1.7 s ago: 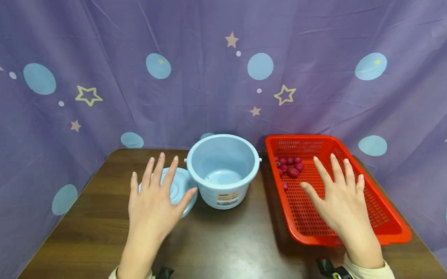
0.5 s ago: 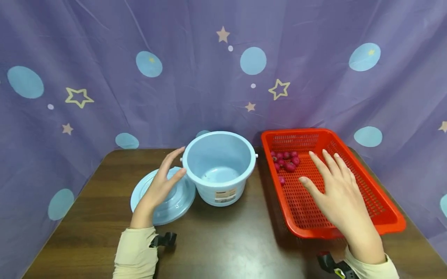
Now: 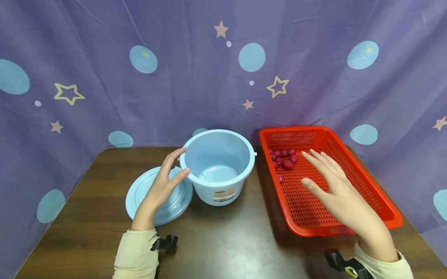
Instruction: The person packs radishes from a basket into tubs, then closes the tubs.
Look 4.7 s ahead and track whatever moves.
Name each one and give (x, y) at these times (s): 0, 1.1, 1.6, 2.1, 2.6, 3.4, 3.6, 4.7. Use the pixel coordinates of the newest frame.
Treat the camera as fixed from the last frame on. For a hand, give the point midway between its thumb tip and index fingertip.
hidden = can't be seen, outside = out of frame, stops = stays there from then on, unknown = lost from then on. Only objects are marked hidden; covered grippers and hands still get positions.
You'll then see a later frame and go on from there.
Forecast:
red radish: (280, 178) (280, 178) (280, 178) (281, 179) (280, 175) (278, 148) (273, 144) (234, 162)
right hand: (296, 166) (280, 154) (273, 172) (273, 180) (275, 177) (273, 151) (268, 146) (229, 163)

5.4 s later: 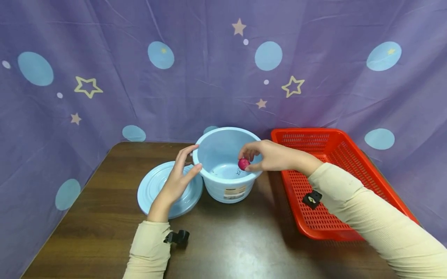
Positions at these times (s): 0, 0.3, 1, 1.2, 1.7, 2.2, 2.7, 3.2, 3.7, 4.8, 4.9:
red radish: (299, 166) (299, 166) (299, 166) (299, 166) (299, 166) (299, 166) (298, 165) (299, 165) (299, 161) (295, 146) (293, 148)
right hand: (238, 165) (239, 162) (270, 144) (278, 144) (292, 152) (298, 163) (294, 164) (293, 166) (294, 162) (289, 149) (287, 149)

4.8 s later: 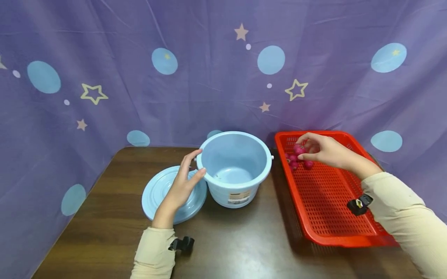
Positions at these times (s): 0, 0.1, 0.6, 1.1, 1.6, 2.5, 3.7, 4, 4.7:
red radish: (300, 150) (298, 151) (279, 152) (257, 155) (244, 166) hidden (219, 178) stops
right hand: (293, 153) (291, 152) (273, 155) (251, 158) (239, 169) (238, 165) (297, 148) (303, 153) (302, 163)

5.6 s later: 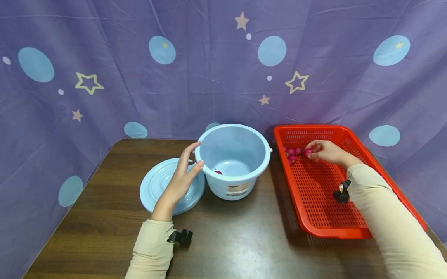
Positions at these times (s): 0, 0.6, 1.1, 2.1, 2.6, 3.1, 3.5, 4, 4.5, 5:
red radish: (308, 153) (309, 147) (299, 143) (254, 160) (248, 164) hidden hidden hidden hidden hidden
right hand: (302, 153) (302, 147) (292, 142) (248, 160) (243, 163) (258, 148) (278, 144) (288, 152) (284, 162) (283, 163)

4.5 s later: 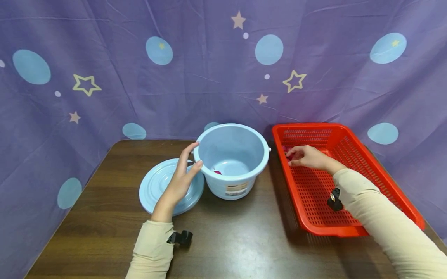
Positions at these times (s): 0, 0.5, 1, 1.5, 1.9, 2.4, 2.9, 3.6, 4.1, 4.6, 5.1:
red radish: (290, 158) (290, 159) (289, 159) (288, 156) (288, 151) (291, 145) (280, 144) (259, 149) (254, 153) hidden hidden
right hand: (283, 160) (282, 161) (282, 162) (283, 158) (284, 153) (285, 146) (275, 144) (255, 151) (252, 151) (264, 141) (279, 144)

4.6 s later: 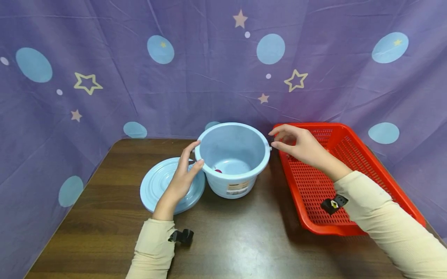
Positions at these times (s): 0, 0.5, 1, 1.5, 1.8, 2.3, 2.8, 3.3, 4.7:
red radish: (295, 156) (295, 156) (295, 156) (293, 155) (293, 155) (293, 155) (293, 150) (294, 146) (268, 147)
right hand: (266, 141) (280, 143) (287, 150) (289, 154) (288, 156) (288, 156) (289, 151) (289, 147) (266, 148)

